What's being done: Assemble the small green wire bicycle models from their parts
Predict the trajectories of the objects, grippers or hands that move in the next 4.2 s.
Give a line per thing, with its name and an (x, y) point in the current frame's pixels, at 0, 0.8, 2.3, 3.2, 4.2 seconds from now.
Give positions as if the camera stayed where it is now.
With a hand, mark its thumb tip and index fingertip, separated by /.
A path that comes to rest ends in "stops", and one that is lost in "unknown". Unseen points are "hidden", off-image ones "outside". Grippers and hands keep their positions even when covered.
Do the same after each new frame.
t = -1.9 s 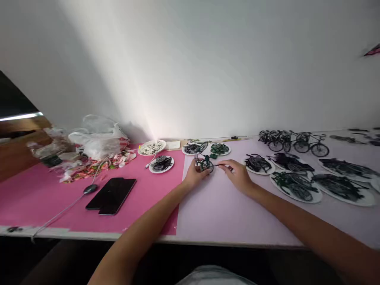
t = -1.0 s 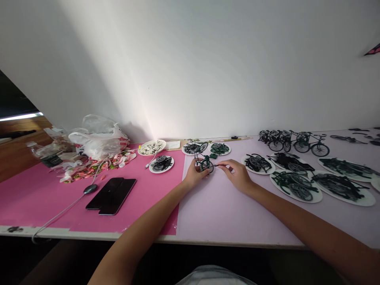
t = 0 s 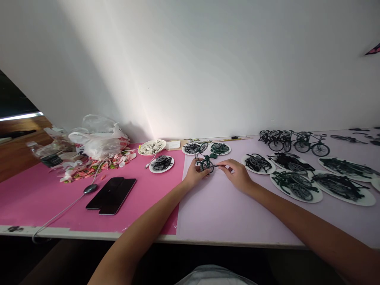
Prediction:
small thin screwdriver: (222, 165) (222, 168) (223, 167) (223, 172) (232, 175)
left hand: (212, 170)/(203, 162) (214, 171)/(206, 162) (214, 173)/(205, 162) stops
right hand: (221, 167)/(217, 166) (218, 169)/(221, 173) (217, 170)/(216, 167) (217, 172)/(216, 174) (227, 182)/(226, 183)

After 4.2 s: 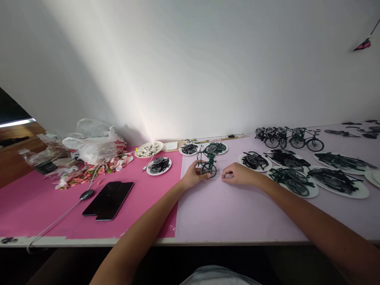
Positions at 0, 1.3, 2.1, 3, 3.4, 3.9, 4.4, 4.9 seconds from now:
small thin screwdriver: (229, 174) (231, 173) (230, 173) (228, 172) (224, 168) (223, 171) stops
right hand: (225, 181)/(224, 183) (227, 180)/(227, 180) (223, 178)/(225, 178) (222, 176)/(223, 179) (218, 169)/(216, 169) (215, 174)/(212, 174) stops

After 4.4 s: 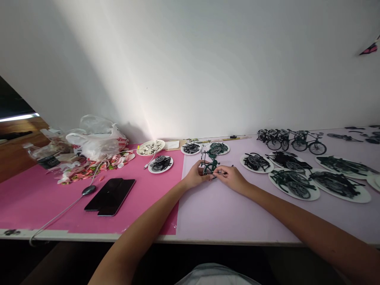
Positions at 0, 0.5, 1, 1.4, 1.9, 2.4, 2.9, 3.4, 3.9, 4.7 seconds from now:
left hand: (215, 177)/(209, 165) (215, 177)/(209, 165) (215, 177)/(209, 165) (214, 175)/(208, 165) (215, 175)/(208, 167) (217, 175)/(213, 168) (218, 176)/(213, 171) (215, 173)/(211, 169) (213, 172)/(210, 167) (214, 172)/(207, 168)
right hand: (215, 174)/(215, 175) (216, 175)/(215, 175) (217, 175)/(214, 175) (215, 176)/(215, 175) (215, 176)/(215, 176) (216, 174)/(216, 174) (216, 175)/(216, 175) (220, 170)/(219, 168) (218, 172)/(215, 171) (218, 173)/(214, 172)

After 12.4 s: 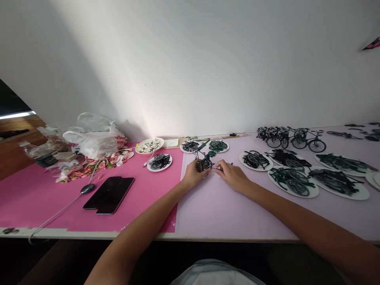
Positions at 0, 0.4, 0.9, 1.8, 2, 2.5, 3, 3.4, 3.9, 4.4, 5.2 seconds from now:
small green bicycle model: (205, 160) (204, 160) (205, 161) (206, 161) (206, 161) (206, 160) (205, 161) (208, 167) stops
left hand: (212, 171)/(205, 165) (212, 171)/(205, 165) (213, 171)/(206, 166) (211, 171)/(206, 166) (211, 171)/(206, 166) (211, 171)/(206, 165) (213, 172)/(206, 160) (213, 177)/(210, 165) (215, 179)/(211, 165) stops
right hand: (215, 170)/(217, 168) (217, 170)/(218, 170) (217, 168)/(222, 171) (217, 170)/(221, 172) (217, 169)/(219, 172) (217, 171)/(218, 172) (219, 167)/(218, 169) (218, 168)/(215, 160) (217, 170)/(214, 162) stops

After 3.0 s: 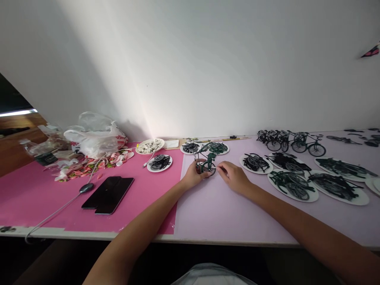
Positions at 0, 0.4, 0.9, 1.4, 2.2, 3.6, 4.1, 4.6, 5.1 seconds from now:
small green bicycle model: (205, 163) (208, 169) (208, 170) (209, 172) (209, 171) (209, 170) (209, 170) (208, 170) (207, 166)
left hand: (213, 174)/(206, 162) (214, 179)/(211, 167) (215, 181)/(211, 167) (215, 183)/(212, 166) (213, 182)/(210, 165) (214, 182)/(210, 166) (214, 182)/(210, 165) (214, 181)/(209, 165) (214, 178)/(208, 164)
right hand: (219, 169)/(218, 171) (218, 170)/(215, 162) (218, 172)/(214, 164) (217, 174)/(214, 166) (216, 175)/(216, 166) (218, 171)/(218, 168) (217, 171)/(218, 169) (217, 176)/(218, 165) (220, 165)/(219, 165)

